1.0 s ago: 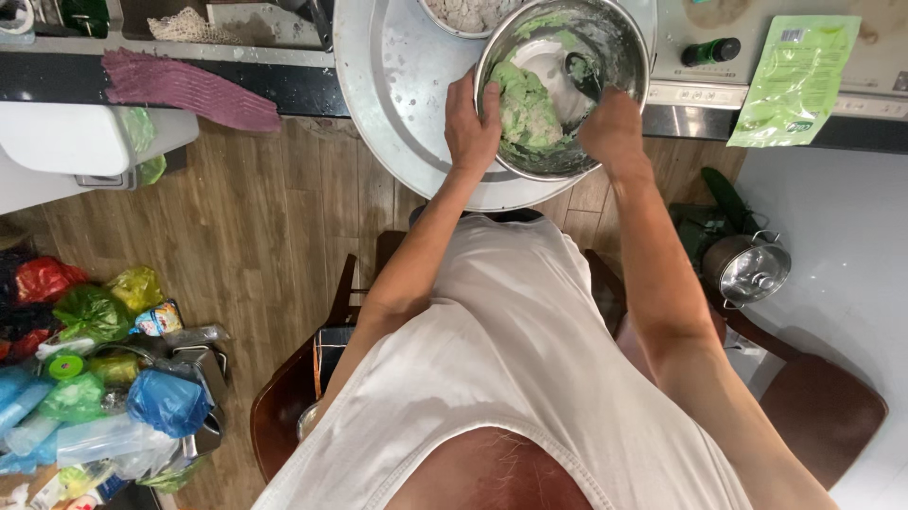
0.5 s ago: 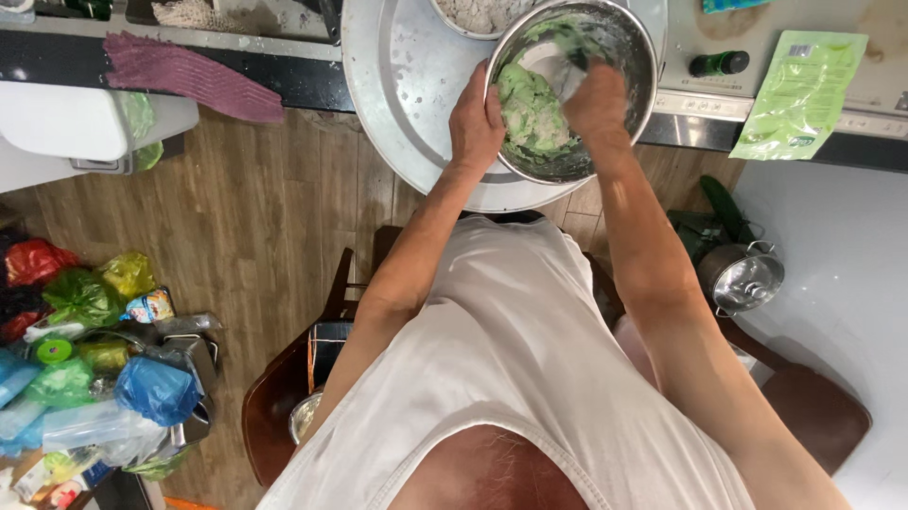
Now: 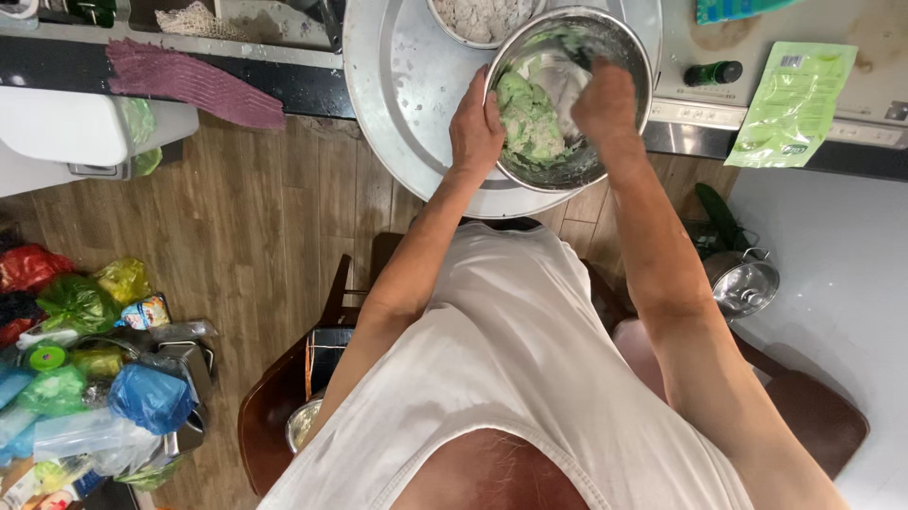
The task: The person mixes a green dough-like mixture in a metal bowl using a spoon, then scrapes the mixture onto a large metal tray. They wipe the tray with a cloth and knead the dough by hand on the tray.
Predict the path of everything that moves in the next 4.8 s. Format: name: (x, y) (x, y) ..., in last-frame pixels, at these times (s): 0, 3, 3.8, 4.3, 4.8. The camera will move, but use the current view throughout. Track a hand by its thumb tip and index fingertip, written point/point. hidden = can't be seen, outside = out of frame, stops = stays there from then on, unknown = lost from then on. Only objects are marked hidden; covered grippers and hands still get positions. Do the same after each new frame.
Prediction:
steel mixing bowl: (569, 99) (607, 106) (607, 98) (602, 103) (599, 108)
dark spoon: (580, 54) (618, 92) (635, 66) (621, 76) (618, 77)
left hand: (492, 94)/(485, 64) (90, 99)/(100, 116) (528, 94)/(511, 73) (533, 91)/(526, 68) (533, 89)/(527, 66)
right hand: (596, 90)/(591, 64) (630, 113)/(634, 115) (656, 108)/(658, 107) (617, 114)/(616, 106) (618, 125)/(626, 119)

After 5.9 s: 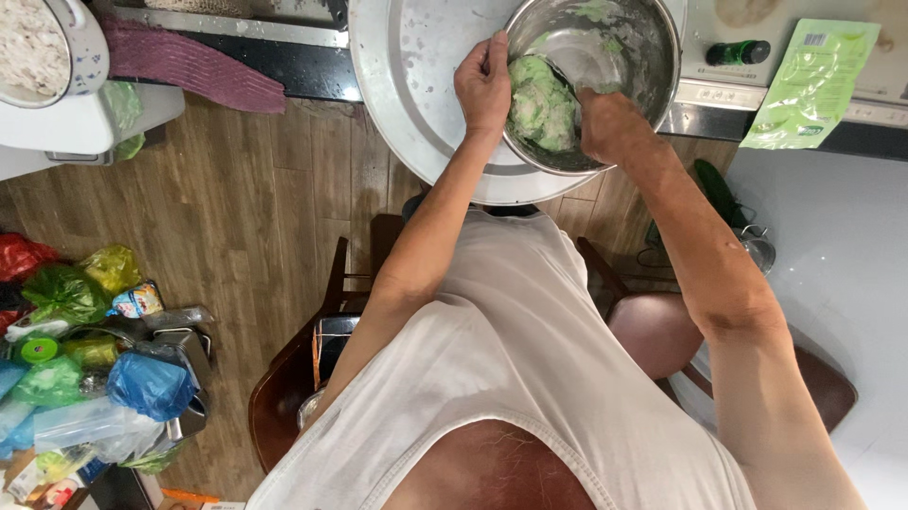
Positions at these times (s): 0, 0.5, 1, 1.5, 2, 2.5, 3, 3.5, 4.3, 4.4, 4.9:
steel mixing bowl: (590, 81) (592, 85) (586, 81) (573, 42) (482, 11) (432, 15) (444, 24) (443, 30) (445, 40) (441, 39) (430, 45)
dark spoon: (565, 84) (578, 126) (566, 126) (559, 95) (584, 85) (556, 38) (580, 34) (595, 40) (579, 65) (567, 87) (587, 53)
green dough lump: (542, 103) (543, 118) (533, 112) (525, 71) (564, 36) (539, 49) (551, 43) (551, 49) (549, 41) (551, 38) (561, 23)
left hand: (500, 37)/(513, 46) (507, 37)/(516, 39) (515, 29)/(521, 29) outside outside outside outside outside/(385, 17) outside/(385, 31) outside/(382, 29) outside/(364, 37)
right hand: (596, 125)/(589, 104) (593, 139)/(583, 116) (581, 140)/(569, 132) (572, 118)/(557, 103) (593, 105)/(579, 85) (569, 112)/(575, 79) (590, 94)/(592, 75) (613, 100)/(614, 73) (612, 119)/(604, 96) (603, 131)/(597, 118) (617, 105)/(614, 100)

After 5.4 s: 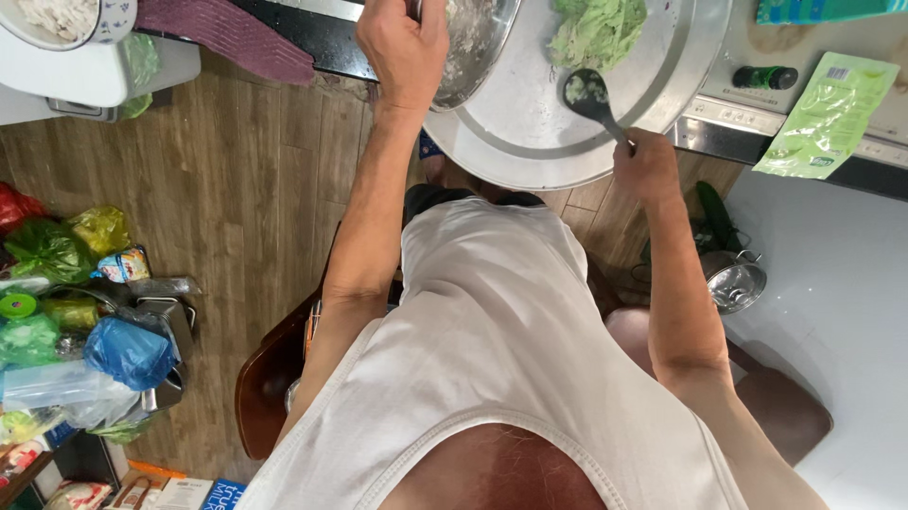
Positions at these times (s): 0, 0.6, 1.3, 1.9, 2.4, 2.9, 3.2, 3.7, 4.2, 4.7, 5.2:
steel mixing bowl: (468, 35) (484, 37) (485, 33) (482, 31) (483, 31) (484, 30) (489, 29) (507, 1) (497, 9) (485, 5) (489, 12)
dark spoon: (597, 106) (589, 85) (633, 31) (667, 19) outside (505, 48) outside (466, 56) (612, 10) outside outside
green dough lump: (597, 28) (602, 25) (614, 11) (620, 10) outside stops
left hand: outside/(419, 5) outside stops
right hand: (623, 145)/(623, 138) (619, 125)/(606, 130) (661, 79)/(640, 89) (687, 59)/(665, 71) (592, 51)/(591, 44) (561, 92)/(544, 71) (593, 24)/(585, 18) (494, 100)/(486, 95) (621, 70)/(608, 36) (635, 87)/(651, 44) (648, 62)/(642, 41)

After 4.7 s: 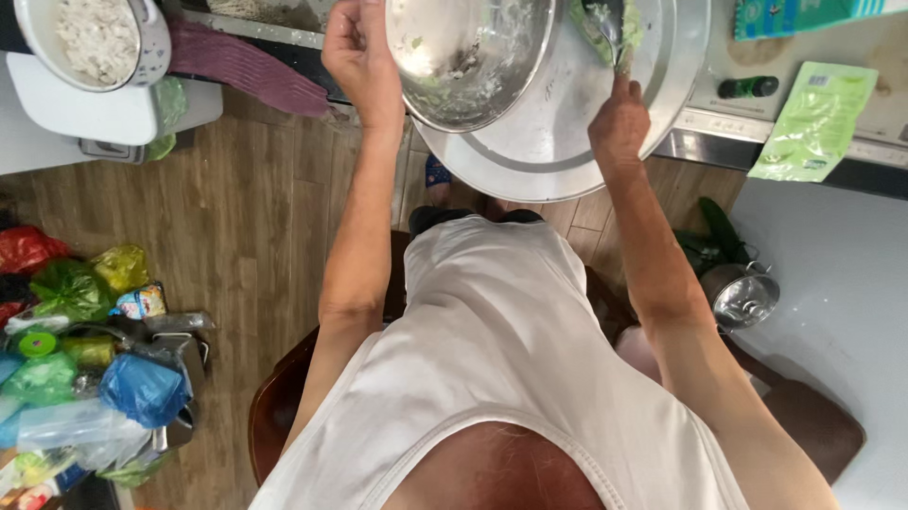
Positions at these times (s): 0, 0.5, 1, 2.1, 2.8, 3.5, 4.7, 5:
steel mixing bowl: (472, 47) (476, 53) (494, 64) (487, 42) (487, 35) (480, 19) (470, 28) (474, 26)
dark spoon: (609, 34) (627, 30) (525, 27) outside (447, 29) outside outside (522, 38)
left hand: (368, 11)/(380, 26) (378, 9)/(388, 22) (419, 23)/outside (385, 7)/outside outside/(384, 9) outside/(347, 24) outside/(397, 5) outside/(402, 19)
right hand: (615, 113)/(626, 75) (623, 89)/(616, 71) (546, 70)/(538, 76) (554, 37)/(556, 51) (498, 75)/(492, 70) (537, 44)/(527, 34) (587, 52)/(577, 31) (565, 75)/(552, 51)

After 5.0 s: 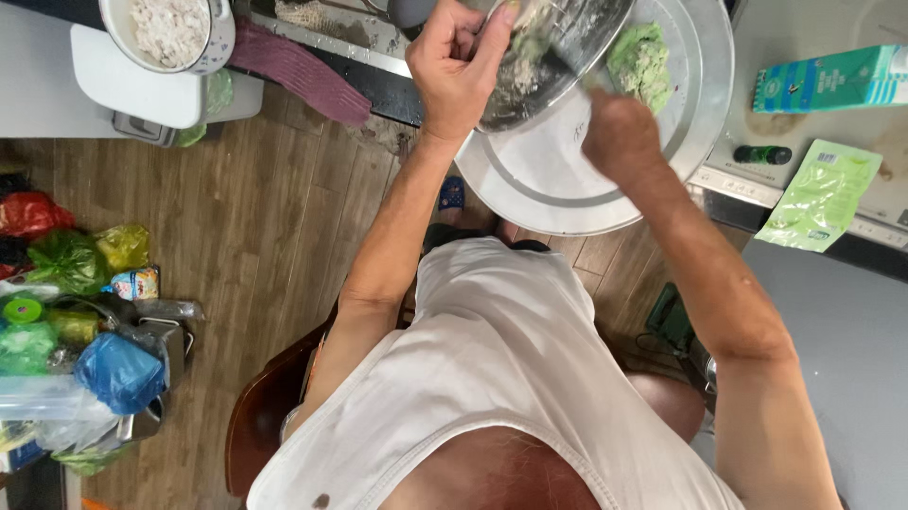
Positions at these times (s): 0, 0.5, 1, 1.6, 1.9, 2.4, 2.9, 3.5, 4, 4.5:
steel mixing bowl: (550, 45) (543, 44) (557, 46) (565, 49) (528, 53) (523, 59) (534, 48) (582, 36) (585, 46) (578, 43)
dark spoon: (575, 64) (628, 25) (533, 80) (520, 77) (659, 76) (647, 76) (631, 45) (583, 64) (525, 80) (528, 101)
green dough lump: (641, 65) (641, 65) (641, 65) (641, 65) (641, 65) (672, 69) (695, 54) stops
left hand: (501, 8)/(483, 31) (496, 5)/(490, 11) (494, 3)/(490, 11) (470, 1)/(468, 17) outside/(440, 23) (433, 7)/(433, 40) (438, 2)/(440, 17) outside/(464, 14) (489, 8)/(482, 32) (512, 14)/(496, 40)
right hand: (612, 103)/(602, 79) (626, 88)/(621, 67) (561, 135)/(556, 118) (561, 140)/(545, 110) (668, 132)/(655, 126) (647, 146)/(658, 110) (662, 99)/(656, 104) (611, 111)/(606, 108) (567, 141)/(557, 109) (556, 147)/(543, 131)

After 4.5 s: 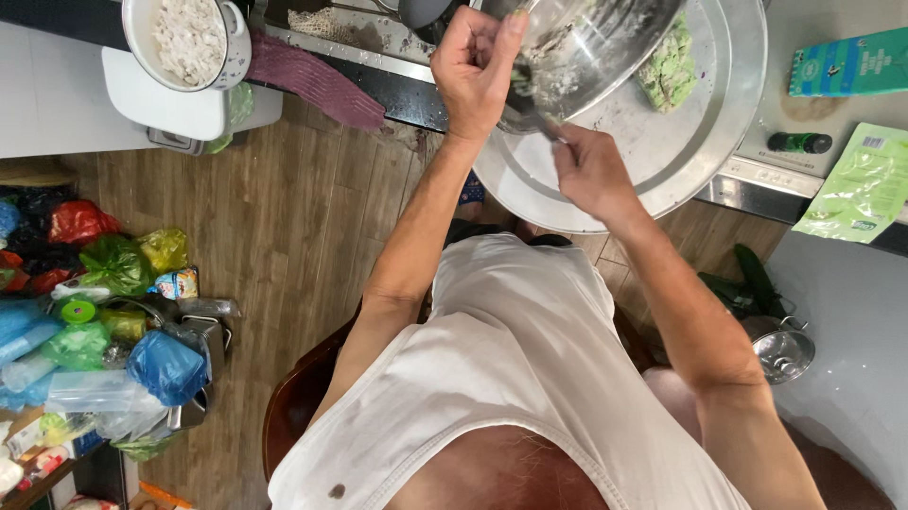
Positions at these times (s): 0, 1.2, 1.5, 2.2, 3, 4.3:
steel mixing bowl: (582, 45) (578, 62) (573, 77) (575, 65) (573, 76) (582, 73)
dark spoon: (536, 102) (603, 60) (626, 35) (594, 75) (598, 33) (580, 80)
left hand: (513, 19)/(498, 45) (509, 25)/(497, 54) (524, 30)/(502, 64) (523, 24)/(517, 13) (524, 17)/(525, 26) (503, 18)/(504, 43)
right hand: (565, 149)/(552, 132) (631, 100)/(626, 93) (670, 58)/(670, 54) (607, 122)/(602, 131) (623, 93)/(629, 119) (608, 125)/(616, 141)

